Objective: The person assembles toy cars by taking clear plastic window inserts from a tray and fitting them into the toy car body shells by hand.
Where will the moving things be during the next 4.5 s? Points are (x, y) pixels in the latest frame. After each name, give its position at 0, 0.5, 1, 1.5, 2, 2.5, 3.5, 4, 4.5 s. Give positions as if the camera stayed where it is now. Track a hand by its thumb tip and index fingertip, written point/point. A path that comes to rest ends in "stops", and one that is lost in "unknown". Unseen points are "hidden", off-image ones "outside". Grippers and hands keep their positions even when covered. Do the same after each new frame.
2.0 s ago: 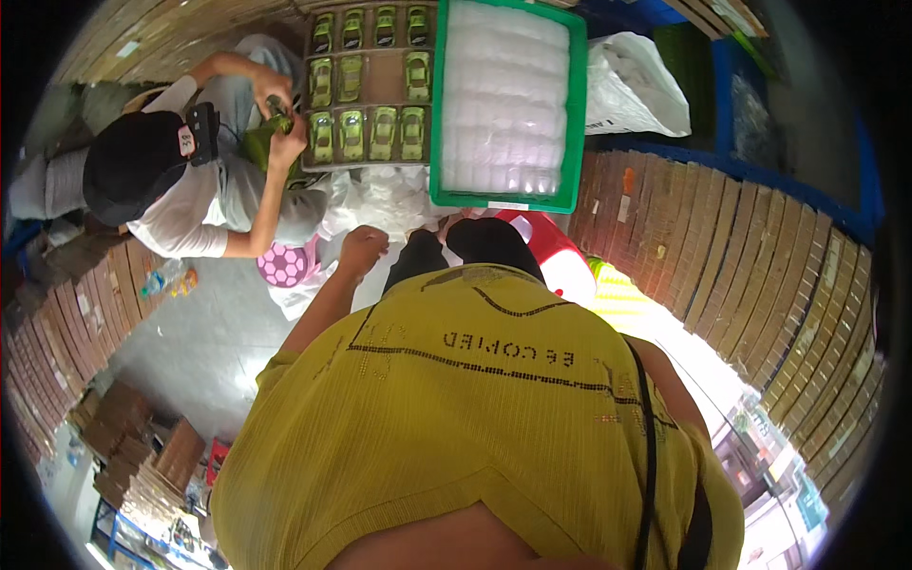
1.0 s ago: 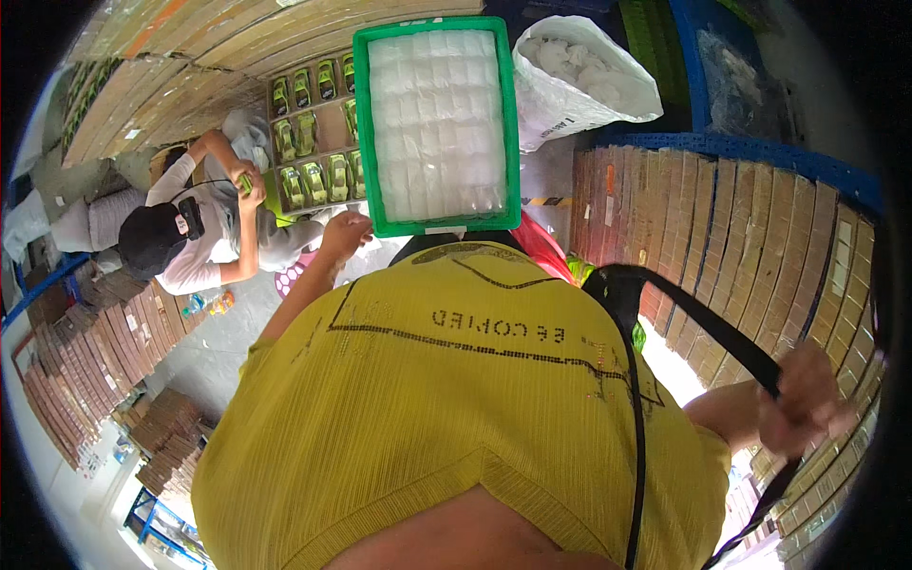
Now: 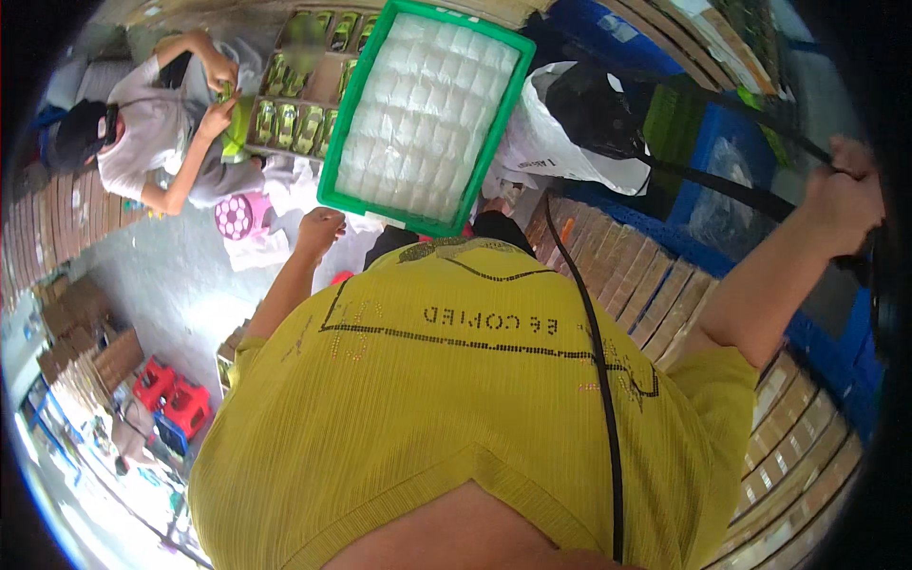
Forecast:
black bag with strap: (596, 114) (579, 127) (544, 151) stops
left hand: (342, 214)/(341, 217) (346, 239)/(347, 242) (368, 275)/(369, 280) (391, 261)/(391, 266) (395, 247)/(396, 238) (391, 219)/(395, 225) (371, 185)/(361, 183) (383, 195)/(375, 191) (359, 191)/(363, 195)

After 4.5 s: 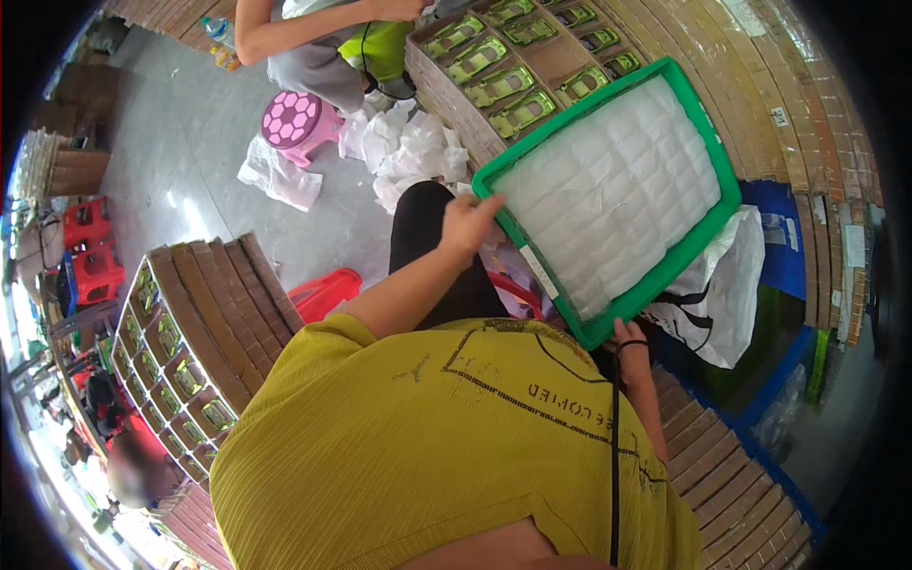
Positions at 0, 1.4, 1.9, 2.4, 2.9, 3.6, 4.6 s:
green plastic tray with white liner: (610, 197) (615, 177) (547, 131) (507, 134) (523, 175) (536, 185) (495, 190)
left hand: (499, 202)/(492, 211) (525, 223)/(511, 215) (410, 177)/(415, 145) (395, 195)/(400, 187) (423, 252)/(422, 240) (426, 246)/(423, 229) (366, 256)/(372, 244)
right hand: (616, 322)/(612, 324) (642, 246)/(639, 235) (699, 277)/(686, 270) (669, 254)/(654, 248) (687, 206)/(657, 186) (677, 239)/(653, 218) (612, 254)/(596, 232)

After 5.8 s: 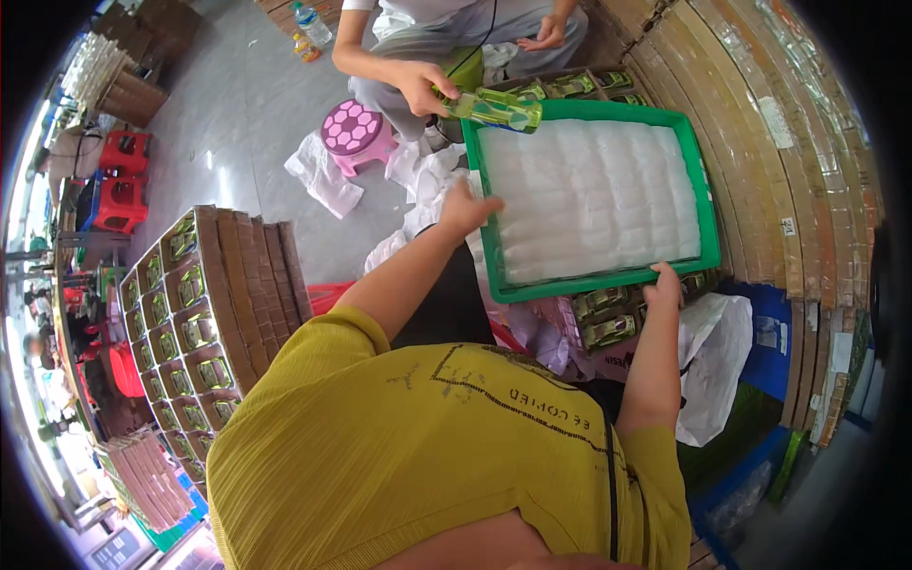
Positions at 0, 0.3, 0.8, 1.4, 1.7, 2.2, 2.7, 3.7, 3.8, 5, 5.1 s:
green plastic tray with white liner: (591, 197) (592, 198) (595, 321) stops
lime green toy car body shell: (492, 108) (483, 118) (548, 369) (584, 436) (579, 431) (579, 424) (577, 418) (575, 412) (576, 414) (573, 427) (570, 439)
left hand: (494, 204)/(486, 184) (474, 93)/(493, 95) (571, 263)/(584, 333) (562, 356)/(582, 354) (558, 370)/(572, 343) (555, 369)/(570, 342) (557, 332)/(574, 353) (562, 330)/(572, 353) (562, 330)/(572, 354) (569, 324)/(587, 337) (564, 335)/(588, 321)
right hand: (655, 262)/(655, 259) (651, 269)/(656, 271) (603, 311)/(599, 288) (632, 391)/(643, 371) (624, 393)/(635, 368) (623, 393)/(633, 368) (626, 389)/(633, 365) (622, 382)/(628, 357) (621, 381)/(628, 356) (604, 378)/(613, 366) (594, 385)/(598, 371)

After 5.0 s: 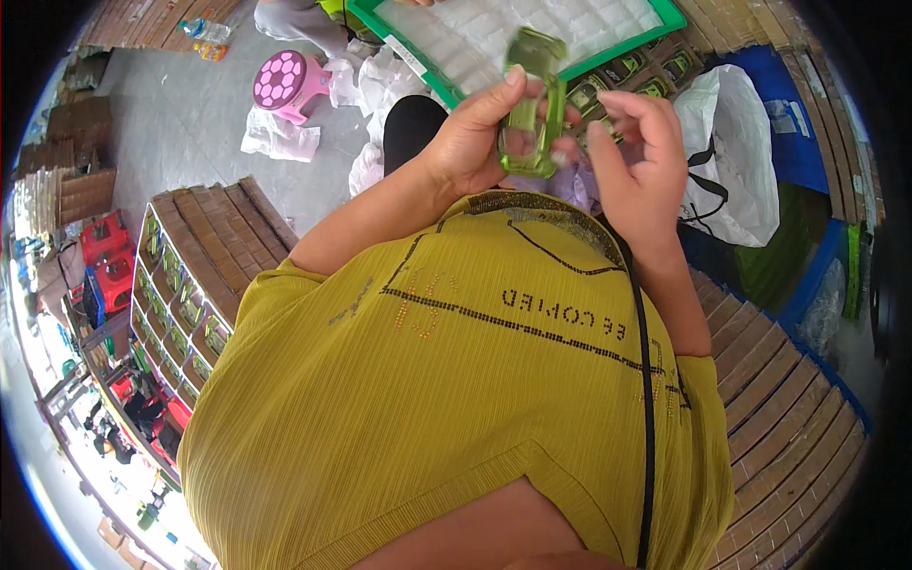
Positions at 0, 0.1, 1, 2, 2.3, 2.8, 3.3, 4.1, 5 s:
lime green toy car body shell: (532, 103) (517, 91) (514, 113) (494, 113) (492, 128) (489, 176) (474, 186) (528, 152) (534, 156)
clear plastic window insert: hidden hidden (535, 120) (563, 123) (564, 126) (555, 140) (563, 142) (574, 151) (558, 153)
left hand: (514, 74)/(556, 96) (508, 77)/(542, 71) (535, 158)/(513, 75) (473, 97)/(498, 66) (464, 84)/(484, 75) (486, 134)/(491, 117) (459, 171)/(468, 146) (477, 111)/(503, 119) (501, 126)/(518, 126)
right hand: (598, 126)/(599, 104) (592, 141)/(587, 124) (569, 132)/(571, 137) (598, 134)/(604, 137) (596, 137)/(603, 132) (597, 137)/(595, 125) (599, 140)/(598, 130) (609, 144)/(617, 135) (593, 150)/(601, 143)

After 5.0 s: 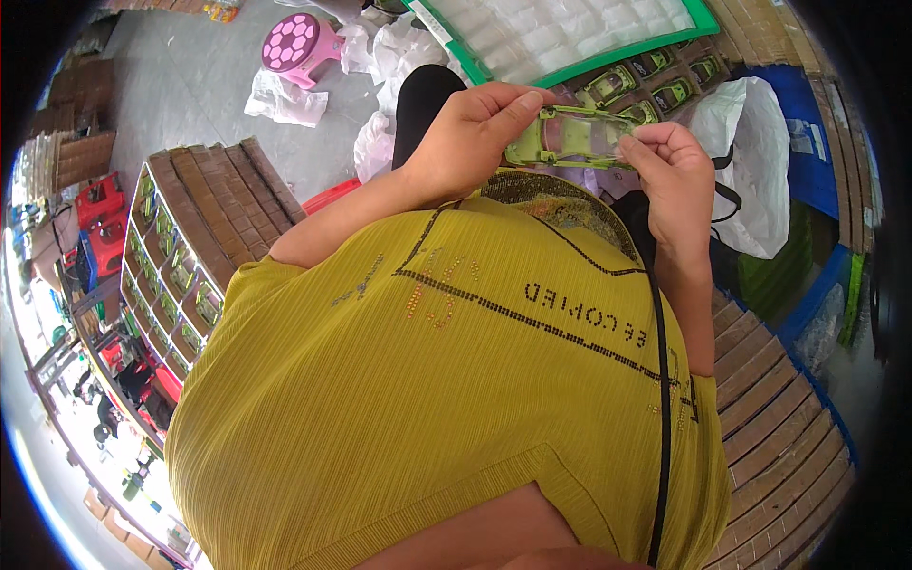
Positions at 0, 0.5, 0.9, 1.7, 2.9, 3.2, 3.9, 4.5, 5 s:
lime green toy car body shell: (563, 138) (565, 132) (568, 132) (568, 128) (571, 132) (570, 130) (570, 131) (572, 124) (568, 120)
clear plastic window insert: (587, 138) (579, 131) (582, 131) (578, 128) (581, 132) (580, 130) (580, 130) (582, 123) (586, 116)
left hand: (533, 103)/(548, 106) (534, 95)/(550, 103) (522, 94)/(542, 100) (558, 126)/(540, 103) (580, 117)/(551, 112) (579, 116)/(542, 103) (564, 140)/(550, 117) (553, 90)/(551, 109) (539, 70)/(549, 101)
right hand: (624, 141)/(632, 135) (615, 136)/(622, 133) (617, 137)/(629, 129) (616, 118)/(638, 115) (595, 130)/(602, 113) (596, 126)/(603, 111) (594, 131)/(598, 118) (612, 121)/(631, 102) (621, 126)/(630, 106)

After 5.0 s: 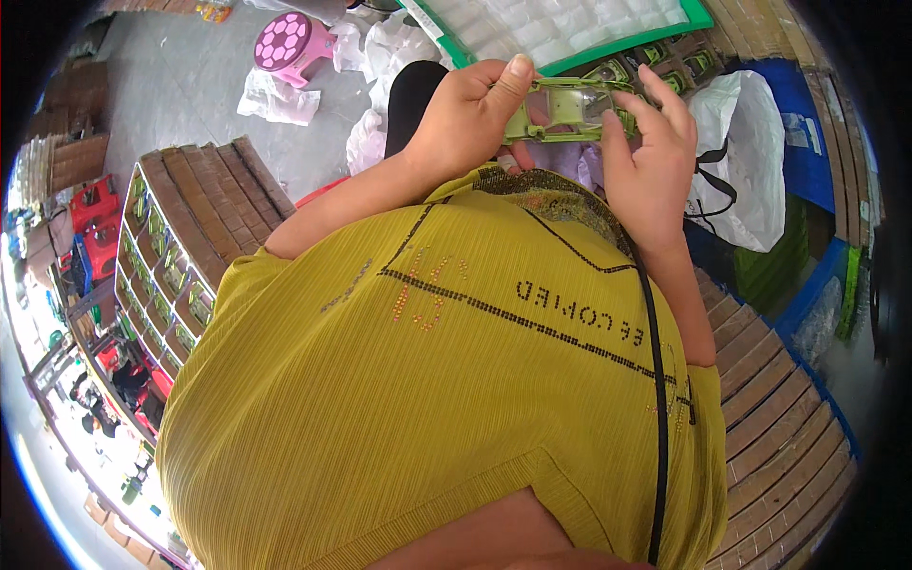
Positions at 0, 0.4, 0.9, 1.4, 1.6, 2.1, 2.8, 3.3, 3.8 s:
lime green toy car body shell: (559, 111) (556, 115) (537, 172) (539, 179) (539, 184) (528, 186) (560, 146) (554, 157) (575, 129)
clear plastic window insert: (577, 107) (576, 112) (552, 166) (554, 174) (555, 180) (544, 184) (564, 141) (563, 150) (583, 125)
left hand: (529, 61)/(539, 93) (522, 59)/(541, 92) (531, 162)/(515, 171) (531, 164)/(518, 173) (534, 173)/(518, 180) (526, 178)/(509, 173) (555, 128)/(519, 129) (555, 139)/(525, 135) (547, 133)/(545, 105)
right hand: (613, 117)/(621, 97) (621, 114)/(618, 95) (588, 149)/(584, 138) (594, 166)/(589, 151) (593, 174)/(587, 160) (582, 179)/(577, 168) (575, 137)/(574, 126) (574, 145)/(576, 126) (597, 128)/(601, 113)

